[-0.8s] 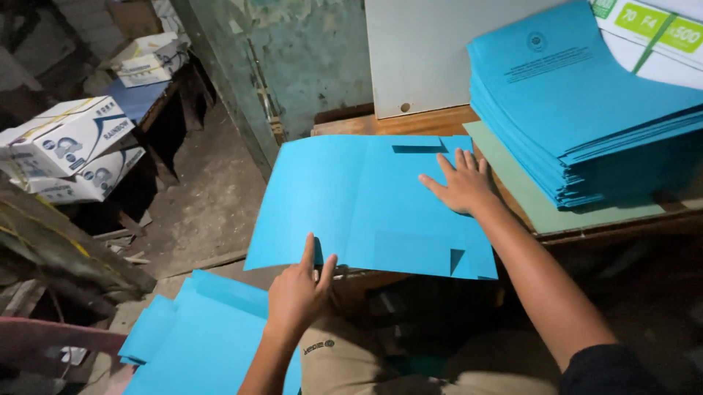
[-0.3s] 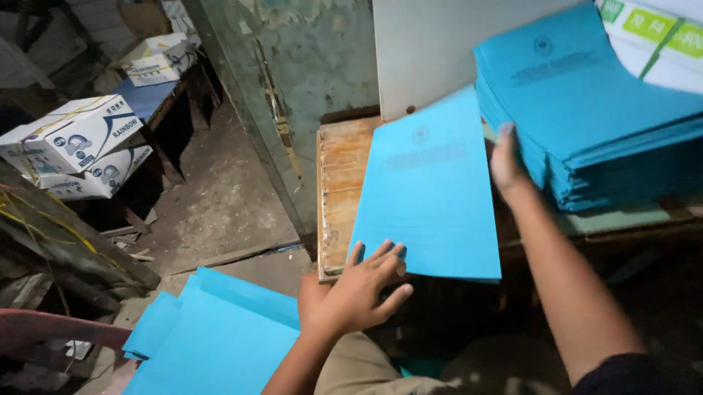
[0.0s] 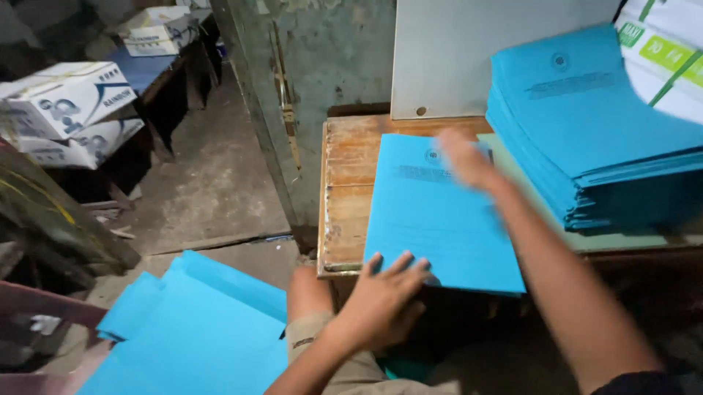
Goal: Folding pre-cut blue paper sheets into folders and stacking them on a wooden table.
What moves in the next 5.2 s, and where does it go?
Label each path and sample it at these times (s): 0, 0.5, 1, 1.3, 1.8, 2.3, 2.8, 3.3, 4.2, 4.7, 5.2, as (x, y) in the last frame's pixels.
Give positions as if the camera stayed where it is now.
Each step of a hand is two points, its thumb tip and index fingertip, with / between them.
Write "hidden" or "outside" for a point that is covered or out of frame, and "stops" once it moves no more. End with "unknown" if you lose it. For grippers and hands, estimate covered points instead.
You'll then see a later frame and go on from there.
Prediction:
left hand: (417, 309)/(429, 273) (414, 295)/(409, 247) (418, 278)/(404, 239) (410, 223)/(386, 202) (407, 245)/(382, 211) (401, 311)/(383, 265) (418, 266)/(407, 234) (438, 223)/(409, 196) (430, 172)/(398, 149) (424, 262)/(398, 219) (425, 260)/(396, 218)
right hand: (445, 139)/(436, 146) (360, 168)/(370, 151) (372, 172)/(375, 153) (404, 212)/(400, 186) (404, 209)/(400, 186) (402, 207)/(401, 181) (403, 209)/(401, 183) (429, 188)/(446, 168) (453, 190)/(471, 173) (448, 191)/(468, 167) (460, 252)/(473, 215)

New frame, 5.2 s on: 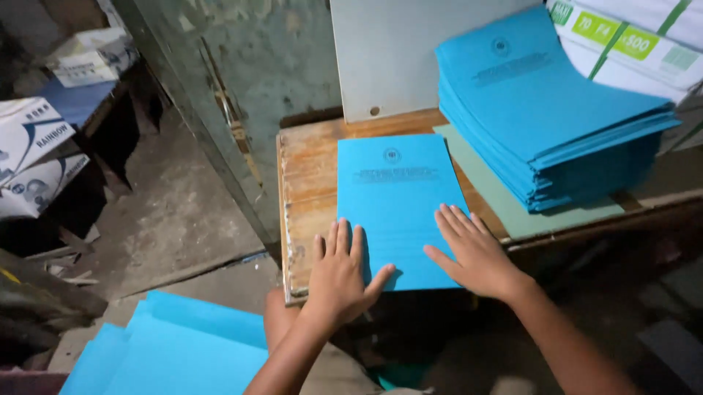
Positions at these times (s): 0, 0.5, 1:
blue paper folder: (403, 211) (417, 214) (452, 149)
left hand: (392, 267)/(358, 227) (395, 295)/(377, 233) (429, 261)/(424, 205)
right hand: (426, 252)/(435, 211) (487, 289)/(495, 272) (520, 218)/(516, 208)

